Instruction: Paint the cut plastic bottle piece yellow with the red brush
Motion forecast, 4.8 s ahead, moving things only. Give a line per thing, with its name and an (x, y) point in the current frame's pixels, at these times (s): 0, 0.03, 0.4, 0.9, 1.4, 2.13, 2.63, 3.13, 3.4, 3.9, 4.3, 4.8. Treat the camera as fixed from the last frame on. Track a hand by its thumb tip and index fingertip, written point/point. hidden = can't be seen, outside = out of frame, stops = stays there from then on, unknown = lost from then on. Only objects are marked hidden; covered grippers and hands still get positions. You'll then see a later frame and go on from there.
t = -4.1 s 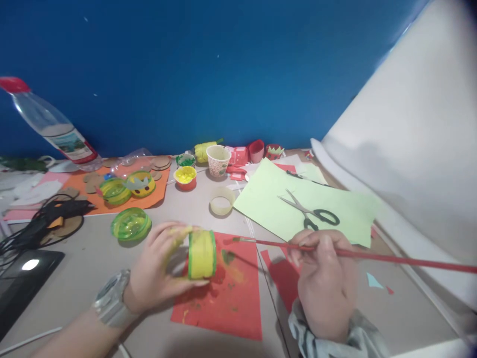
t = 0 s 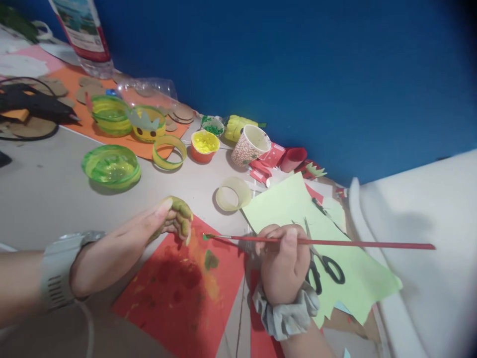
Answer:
long red paintbrush: (319, 242) (319, 242) (307, 238) (289, 234) (299, 230) (286, 232) (299, 231) (298, 229) (285, 229) (276, 226) (275, 226) (259, 242)
left hand: (171, 203)/(184, 219) (171, 203)/(184, 219) (180, 213)/(193, 229) (184, 216)/(194, 232) (187, 216)/(194, 233) (183, 207)/(198, 231) (171, 210)/(197, 230) (168, 208)/(200, 227) (167, 208)/(200, 231) (169, 213)/(197, 234) (173, 212)/(198, 233) (172, 211)/(197, 233)
right hand: (293, 226)/(275, 240) (291, 226)/(274, 241) (281, 225)/(267, 244) (275, 221)/(263, 243) (278, 220)/(267, 239) (272, 222)/(262, 243) (285, 219)/(270, 237) (276, 218)/(265, 236) (269, 221)/(258, 241) (264, 218)/(256, 236) (260, 221)/(253, 237) (248, 230)/(247, 252)

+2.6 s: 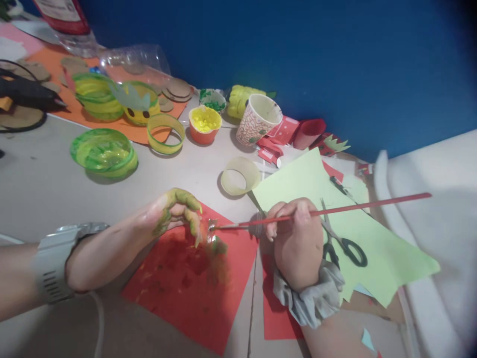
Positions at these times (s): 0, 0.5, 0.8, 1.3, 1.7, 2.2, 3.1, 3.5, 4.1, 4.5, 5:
long red paintbrush: (319, 212) (317, 210) (301, 210) (289, 208) (288, 208) (270, 225) (290, 209) (287, 208) (272, 223) (290, 214) (269, 226)
left hand: (167, 195)/(199, 216) (164, 192)/(202, 212) (162, 193)/(202, 216) (165, 198)/(200, 220) (169, 197)/(200, 218) (167, 195)/(199, 219) (159, 164)/(190, 189) (158, 162)/(189, 189) (151, 159)/(189, 187) (149, 159)/(189, 187) (155, 164)/(189, 188)
right hand: (301, 199)/(283, 219) (289, 199)/(277, 219) (281, 202)/(269, 225) (275, 200)/(266, 220) (271, 202)/(263, 221) (257, 213)/(257, 237) (264, 207)/(257, 228) (264, 208)/(255, 227) (258, 212)/(253, 232) (256, 215)/(251, 234) (252, 218)/(247, 240)

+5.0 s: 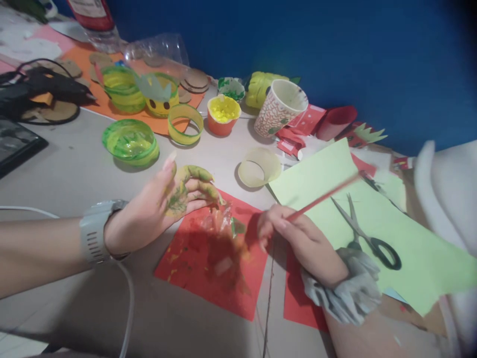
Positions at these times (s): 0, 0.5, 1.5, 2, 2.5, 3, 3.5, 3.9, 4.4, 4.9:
long red paintbrush: (292, 218) (294, 217) (304, 223) (300, 219) (305, 224) (315, 211) (303, 240) (327, 197) (303, 209) (295, 209)
clear cut plastic bottle piece: (219, 222) (220, 220) (220, 221) (220, 221) (221, 221) (221, 221) (220, 223) (220, 223) (220, 233) (222, 231)
left hand: (178, 152)/(210, 177) (174, 145)/(208, 175) (178, 151)/(207, 173) (179, 152)/(209, 176) (178, 152)/(210, 177) (176, 148)/(208, 176) (134, 121)/(189, 172) unknown
right hand: (274, 209)/(268, 231) (281, 207)/(269, 228) (277, 216)/(270, 233) (275, 216)/(267, 237) (277, 216)/(269, 238) (276, 215)/(268, 235) (300, 208)/(297, 237) (344, 203)/(330, 200) (332, 196)/(313, 213) (311, 189)/(302, 210)

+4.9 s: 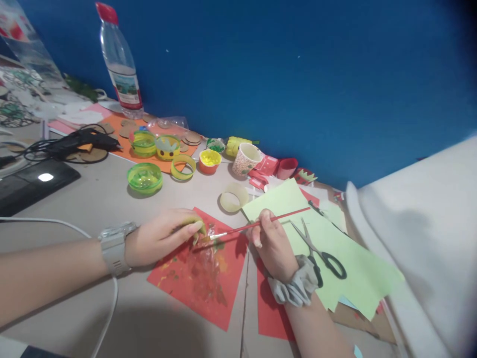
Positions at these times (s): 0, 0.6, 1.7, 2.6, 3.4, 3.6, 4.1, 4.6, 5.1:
long red paintbrush: (256, 224) (259, 222) (266, 219) (264, 221) (320, 128) (360, 137) (264, 230) (279, 237) (278, 239)
left hand: (201, 223)/(195, 241) (205, 222)/(195, 236) (201, 213)/(191, 226) (186, 190)/(198, 210) (182, 189)/(197, 212) (186, 190)/(197, 211) (202, 217)/(196, 235) (205, 223)/(201, 234) (198, 215)/(189, 235)
right hand: (263, 209)/(262, 226) (263, 211)/(263, 226) (275, 207)/(271, 225) (273, 212)/(264, 220) (284, 127)/(286, 128) (328, 124)/(316, 139) (263, 220)/(257, 233) (271, 228)/(263, 239) (282, 228)/(271, 241)

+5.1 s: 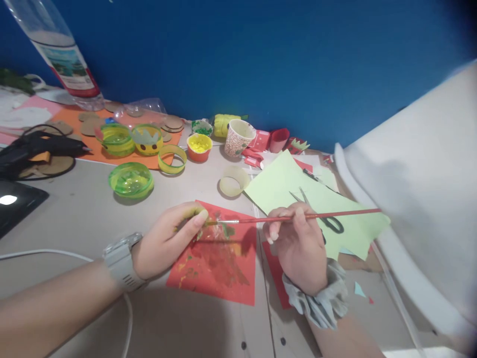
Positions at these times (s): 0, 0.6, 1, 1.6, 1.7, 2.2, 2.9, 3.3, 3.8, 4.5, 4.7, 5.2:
long red paintbrush: (294, 218) (300, 223) (303, 227) (305, 221) (302, 221) (302, 219) (308, 216) (311, 217) (308, 218) (313, 220) (312, 220) (315, 217)
left hand: (205, 212)/(199, 234) (209, 214)/(200, 236) (211, 216)/(203, 236) (213, 218)/(195, 232) (213, 214)/(197, 231) (200, 203)/(220, 221) (213, 325)/(221, 234) (214, 302)/(213, 213) (211, 286)/(212, 206) (214, 269)/(206, 205) (214, 271)/(207, 205) (216, 234)/(210, 198)
right hand: (296, 206)/(286, 220) (288, 213)/(283, 224) (289, 218)/(280, 228) (299, 209)/(282, 221) (298, 207)/(283, 221) (306, 206)/(290, 219) (313, 203)/(299, 218) stops

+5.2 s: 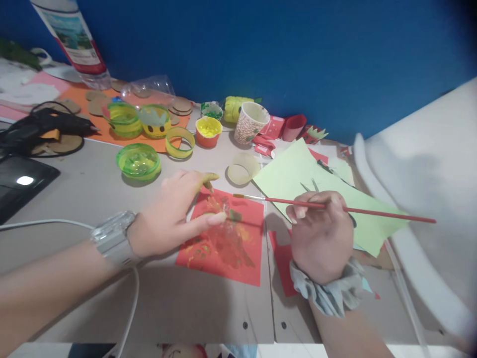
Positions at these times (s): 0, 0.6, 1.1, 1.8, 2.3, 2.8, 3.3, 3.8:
clear cut plastic bottle piece: (224, 227) (222, 222) (222, 222) (208, 209) (205, 209) (218, 213) (209, 213) (217, 215)
paint-stained red paper sheet: (224, 235) (224, 235) (224, 235) (206, 227) (202, 226) (215, 228) stops
left hand: (225, 219)/(218, 184) (120, 118)/(208, 142) (194, 292)/(199, 226) (188, 311)/(218, 243) (200, 299)/(220, 248) (188, 292)/(207, 224) (191, 323)/(210, 252) unknown

